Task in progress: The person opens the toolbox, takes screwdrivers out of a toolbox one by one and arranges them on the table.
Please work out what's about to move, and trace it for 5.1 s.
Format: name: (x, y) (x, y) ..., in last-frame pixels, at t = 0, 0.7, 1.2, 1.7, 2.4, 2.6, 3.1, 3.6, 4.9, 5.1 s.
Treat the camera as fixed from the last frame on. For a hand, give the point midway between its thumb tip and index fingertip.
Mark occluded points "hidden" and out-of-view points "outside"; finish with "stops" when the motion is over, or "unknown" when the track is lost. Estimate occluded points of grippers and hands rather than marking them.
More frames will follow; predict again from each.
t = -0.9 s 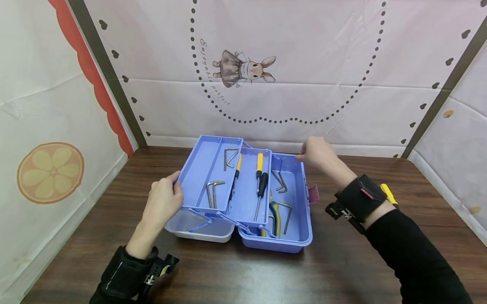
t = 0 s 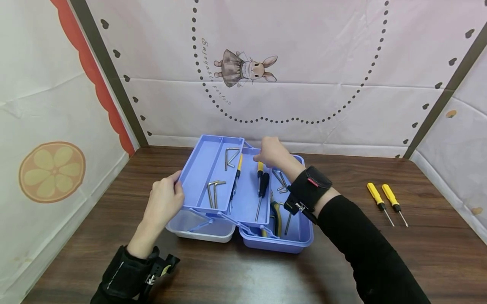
yellow-handled screwdriver: (259, 171) (259, 171) (258, 171) (259, 168) (268, 150) (282, 147) (316, 152) (346, 170) (370, 202) (369, 202)
right hand: (248, 158) (247, 162) (247, 161) (248, 161) (257, 144) (271, 140) (303, 145) (332, 165) (353, 193) (353, 193)

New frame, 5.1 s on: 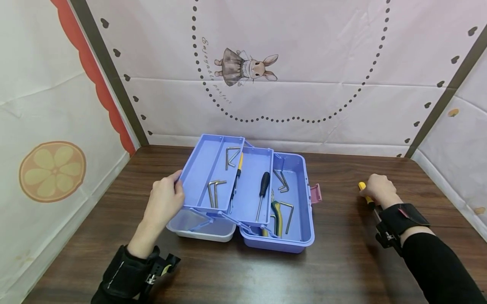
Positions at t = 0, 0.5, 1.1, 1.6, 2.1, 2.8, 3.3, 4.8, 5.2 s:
black-handled screwdriver: (262, 195) (262, 195) (262, 195) (262, 195) (262, 195) (262, 195) (259, 194) (256, 168) (273, 155)
right hand: (354, 193) (356, 189) (334, 170) (292, 167) (257, 172) (246, 180) (243, 182) (243, 164) (260, 148)

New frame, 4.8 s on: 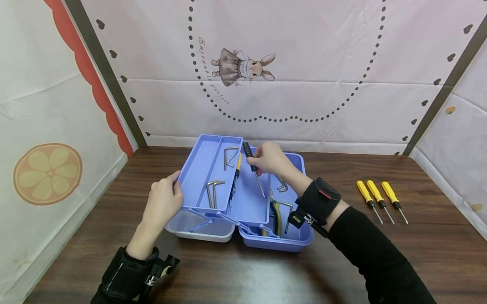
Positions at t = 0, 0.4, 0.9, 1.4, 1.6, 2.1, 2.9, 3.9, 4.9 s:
black-handled screwdriver: (254, 168) (271, 155) (312, 159) (342, 180) (349, 189) (358, 198) stops
right hand: (241, 164) (258, 148) (297, 150) (327, 175) (336, 184) (343, 192) (343, 191) (324, 167) (245, 162)

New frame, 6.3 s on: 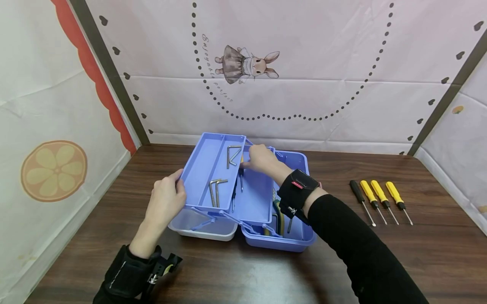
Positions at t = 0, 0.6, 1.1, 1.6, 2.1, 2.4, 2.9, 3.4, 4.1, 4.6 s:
yellow-handled screwdriver: (241, 171) (242, 170) (240, 172) (241, 173) (252, 171) (254, 176) (253, 179) (253, 178) (260, 168) (295, 154)
right hand: (237, 164) (239, 164) (235, 166) (234, 168) (242, 170) (245, 177) (237, 173) (239, 170) (248, 160) (281, 147)

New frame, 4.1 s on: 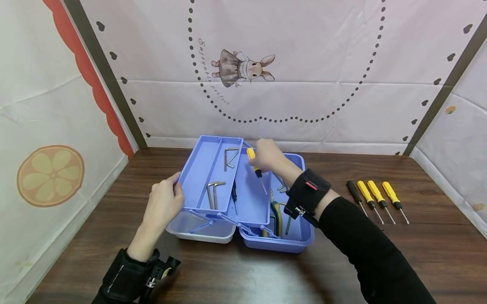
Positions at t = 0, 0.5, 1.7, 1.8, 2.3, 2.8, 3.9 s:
yellow-handled screwdriver: (257, 170) (291, 155) (349, 197) stops
right hand: (245, 162) (278, 149) (334, 187) (335, 188) (334, 190) (333, 184) (254, 171)

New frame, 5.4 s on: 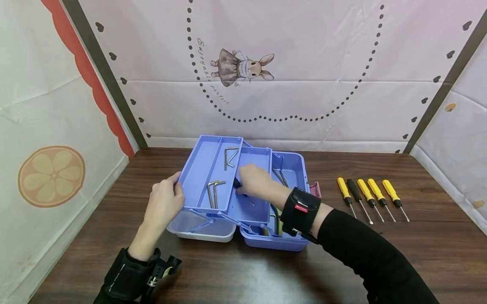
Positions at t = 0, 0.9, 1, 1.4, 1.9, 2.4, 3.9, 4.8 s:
small black-handled screwdriver: (240, 187) (255, 177) (259, 176) (285, 168) (324, 175) (336, 190) stops
right hand: (230, 188) (247, 179) (251, 179) (274, 170) (314, 176) (326, 189) (324, 184) (295, 209)

